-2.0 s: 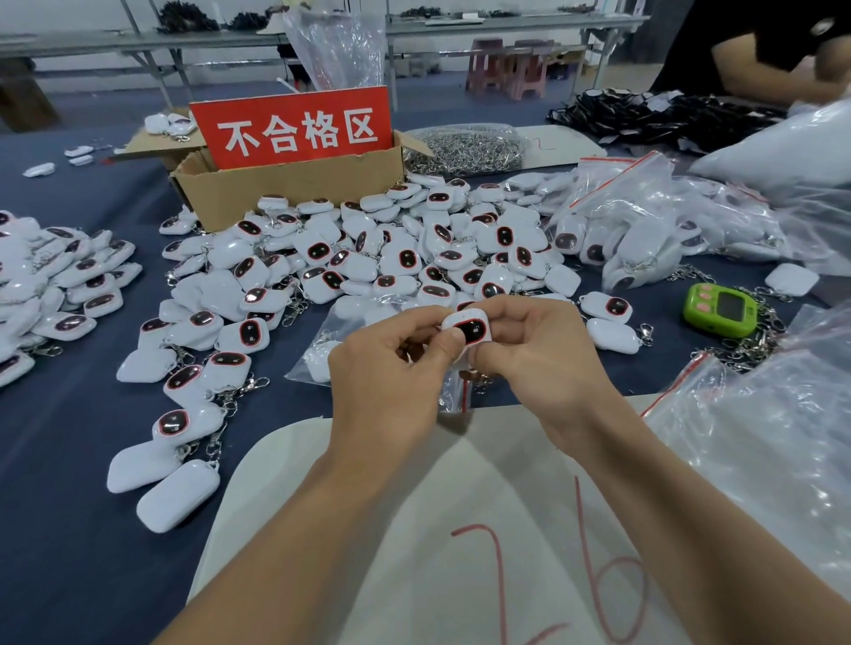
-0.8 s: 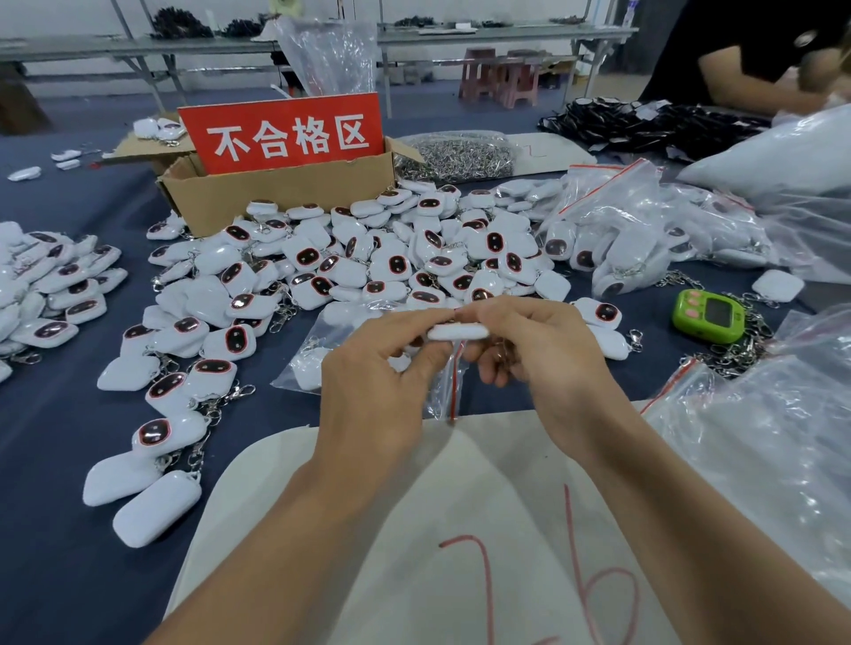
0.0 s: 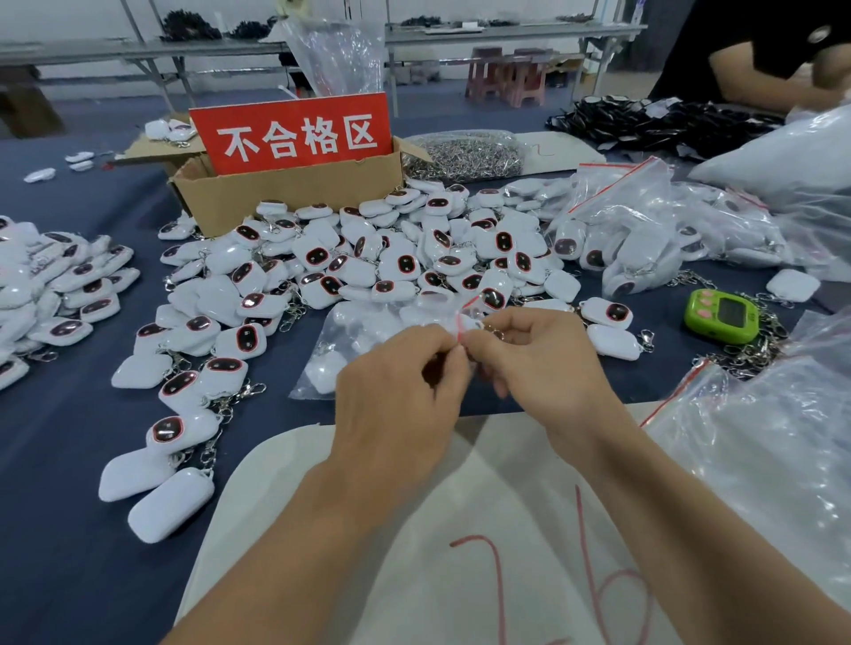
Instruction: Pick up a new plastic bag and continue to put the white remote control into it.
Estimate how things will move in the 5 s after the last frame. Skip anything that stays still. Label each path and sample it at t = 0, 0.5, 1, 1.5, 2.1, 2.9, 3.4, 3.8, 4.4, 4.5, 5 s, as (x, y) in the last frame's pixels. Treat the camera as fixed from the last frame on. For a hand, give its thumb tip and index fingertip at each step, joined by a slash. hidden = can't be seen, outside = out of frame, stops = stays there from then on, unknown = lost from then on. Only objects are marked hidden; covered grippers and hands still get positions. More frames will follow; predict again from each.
clear zip bag with red seal: (388, 339) (417, 362) (412, 363) (412, 362) (423, 365) (409, 366) stops
white keychain remote: (459, 323) (461, 358) (461, 358) hidden hidden hidden hidden hidden hidden hidden hidden
white keychain remote: (548, 307) (548, 307) (526, 318) (509, 334) (508, 322) (508, 305) (491, 313) (482, 338) (478, 342) (480, 342) (473, 335)
left hand: (455, 346)/(453, 368) (335, 337)/(344, 308) (365, 374)/(333, 282) (461, 367)/(449, 360) (421, 320)/(423, 347) (354, 325)/(392, 313) (340, 323)/(360, 301) (382, 326)/(406, 308) (434, 342)/(466, 315) (434, 341)/(467, 316) (449, 333)/(468, 303)
right hand: (468, 339)/(467, 348) (516, 339)/(509, 340) (550, 340)/(545, 311) (505, 339)/(508, 356) (516, 337)/(490, 337) (519, 312)/(503, 304) (498, 311)/(478, 315) (476, 328)/(474, 333) (470, 339)/(473, 336) (470, 339)/(475, 335) (472, 358)/(459, 326)

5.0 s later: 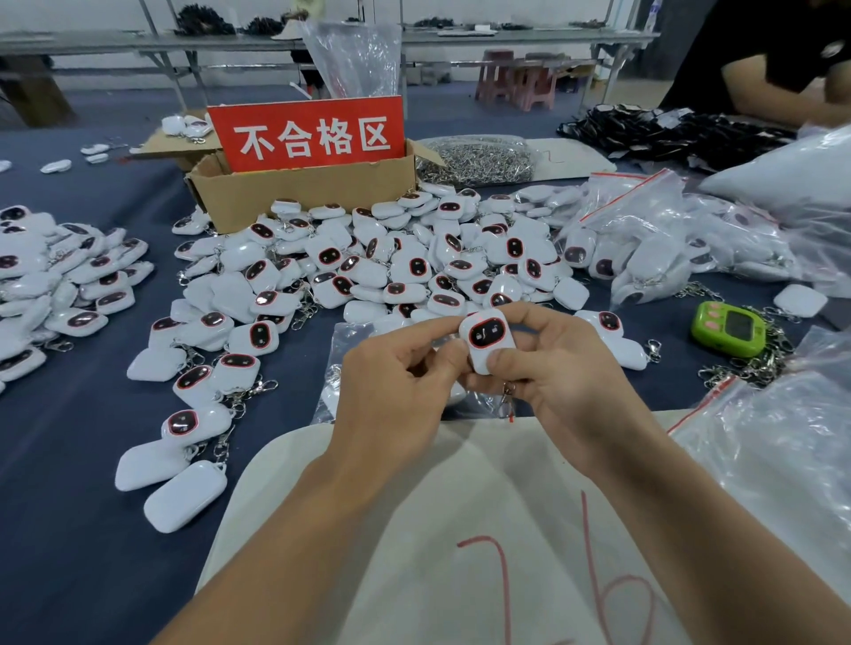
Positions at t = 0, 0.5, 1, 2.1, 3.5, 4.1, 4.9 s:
white keychain remote: (487, 340) (478, 340) (473, 329) hidden hidden hidden hidden
white keychain remote: (601, 323) (601, 323) (601, 323) (601, 323) (552, 350) (533, 376) (500, 365)
left hand: (461, 337)/(481, 309) (465, 341)/(461, 332) (467, 332)/(472, 328) (489, 365)/(481, 396) (347, 313)/(365, 288) (369, 328)/(394, 310) (469, 350)/(491, 320)
right hand: (483, 362)/(472, 331) (491, 349)/(501, 333) (497, 321)/(488, 330) (487, 360)/(456, 356) (525, 342)/(543, 343) (538, 379)/(517, 380) (499, 352)/(501, 343)

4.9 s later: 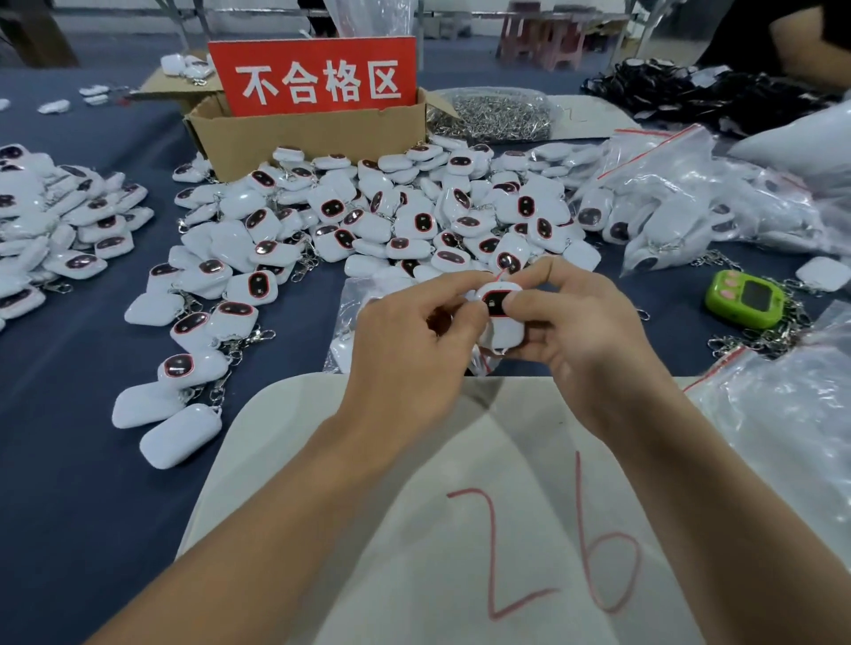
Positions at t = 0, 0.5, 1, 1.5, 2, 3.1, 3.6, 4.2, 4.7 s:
clear zip bag with red seal: (399, 319) (399, 319) (399, 319) (399, 319) (399, 319) (412, 313) (436, 329) (436, 330) (443, 328)
white keychain remote: (500, 315) (483, 321) (482, 318) (490, 301) (487, 299) (504, 308) (452, 335) (452, 335) hidden
white keychain remote: (628, 315) (628, 315) (628, 315) (628, 315) hidden hidden hidden (572, 314) (570, 314)
left hand: (471, 305)/(495, 274) (456, 294)/(483, 307) (461, 286)/(482, 274) (471, 276)/(487, 265) (458, 297)/(475, 291) (489, 321)/(460, 351) (346, 242)/(358, 273) (372, 327)/(415, 293) (426, 346)/(448, 301)
right hand: (501, 310)/(504, 299) (487, 319)/(484, 303) (487, 326)/(471, 288) (503, 322)/(498, 275) (503, 305)/(484, 276) (510, 305)/(512, 311) (577, 274)/(554, 274) (576, 332)/(558, 285) (575, 333)/(555, 288)

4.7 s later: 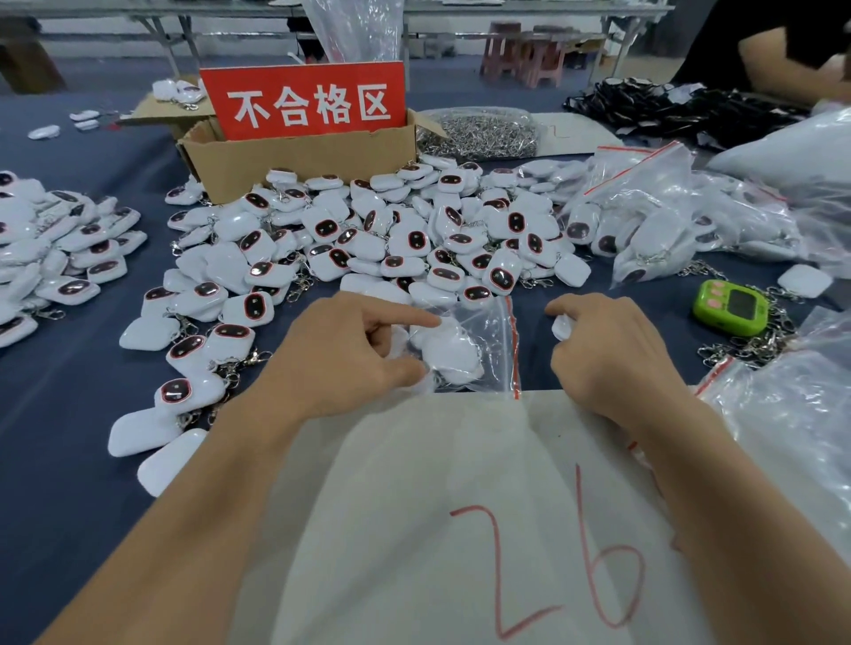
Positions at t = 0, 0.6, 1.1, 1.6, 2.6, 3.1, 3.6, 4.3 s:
clear zip bag with red seal: (441, 346) (437, 344) (434, 345) (434, 345) (434, 345) (434, 345) (434, 345) (417, 333)
white keychain remote: (564, 327) (558, 325) (495, 304) (477, 299) (470, 305) (487, 309) (476, 311) (526, 326)
left hand: (424, 364)/(445, 318) (475, 377)/(467, 337) (485, 316)/(476, 264) (467, 310)/(460, 303) (456, 301)/(466, 307) (461, 314)/(472, 282) (456, 335)/(476, 262) (536, 367)/(466, 395)
right hand: (569, 346)/(548, 301) (564, 346)/(532, 301) (491, 326)/(505, 293) (481, 298)/(470, 288) (468, 315)/(463, 298) (507, 320)/(490, 301) (489, 304)/(481, 277) (532, 297)/(541, 320)

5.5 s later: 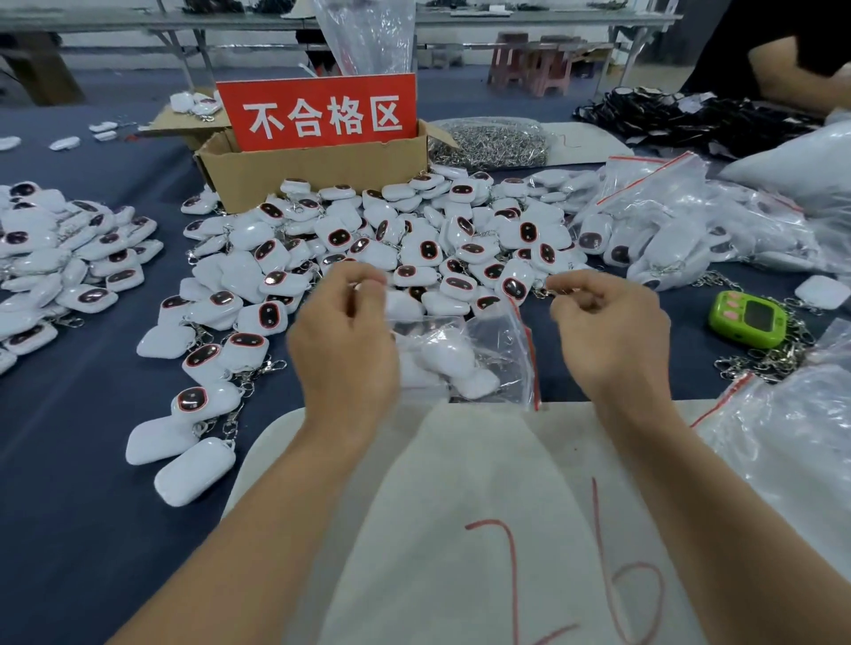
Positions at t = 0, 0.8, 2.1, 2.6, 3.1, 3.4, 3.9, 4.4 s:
white keychain remote: (516, 282) (570, 319) (597, 321) (552, 318) (538, 328) (564, 310) (495, 312) (490, 336)
left hand: (366, 285)/(388, 283) (438, 352)/(442, 317) (469, 371)/(456, 324) (486, 365)/(479, 325) (482, 366)/(481, 351) (483, 365)/(483, 351) (493, 317)/(500, 304) (481, 322)/(508, 332)
right hand: (564, 299)/(537, 281) (596, 293)/(587, 320) (568, 327)/(591, 302) (575, 325)/(586, 313) (535, 330)/(513, 317) (603, 308)/(579, 290) (508, 326)/(497, 311) (502, 323)/(492, 332)

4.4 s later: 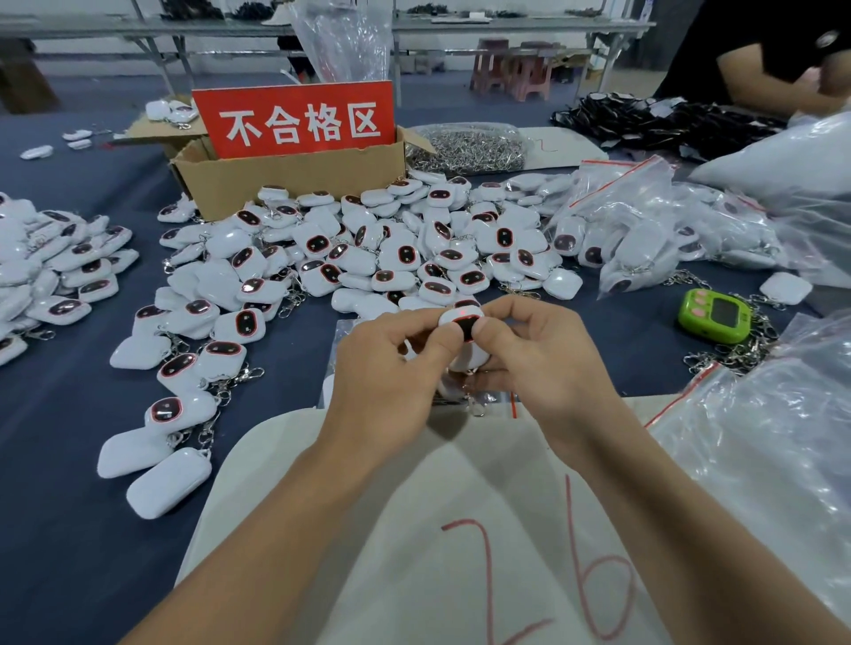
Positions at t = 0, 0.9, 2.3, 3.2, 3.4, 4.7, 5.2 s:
clear zip bag with red seal: (428, 364) (428, 364) (412, 345) (439, 366) stops
white keychain remote: (464, 338) (457, 331) (499, 344) (456, 352) (456, 352) hidden hidden
white keychain remote: hidden hidden hidden hidden hidden (552, 294) (465, 320)
left hand: (454, 325)/(479, 334) (438, 345)/(450, 325) (516, 376)/(455, 403) (368, 330)/(402, 281) (373, 331)/(418, 285) (440, 336)/(453, 320) (443, 311)/(452, 289)
right hand: (476, 325)/(466, 334) (488, 336)/(476, 321) (505, 351)/(511, 364) (538, 309)/(505, 296) (478, 324)/(450, 305) (541, 315)/(548, 241) (448, 335)/(448, 335)

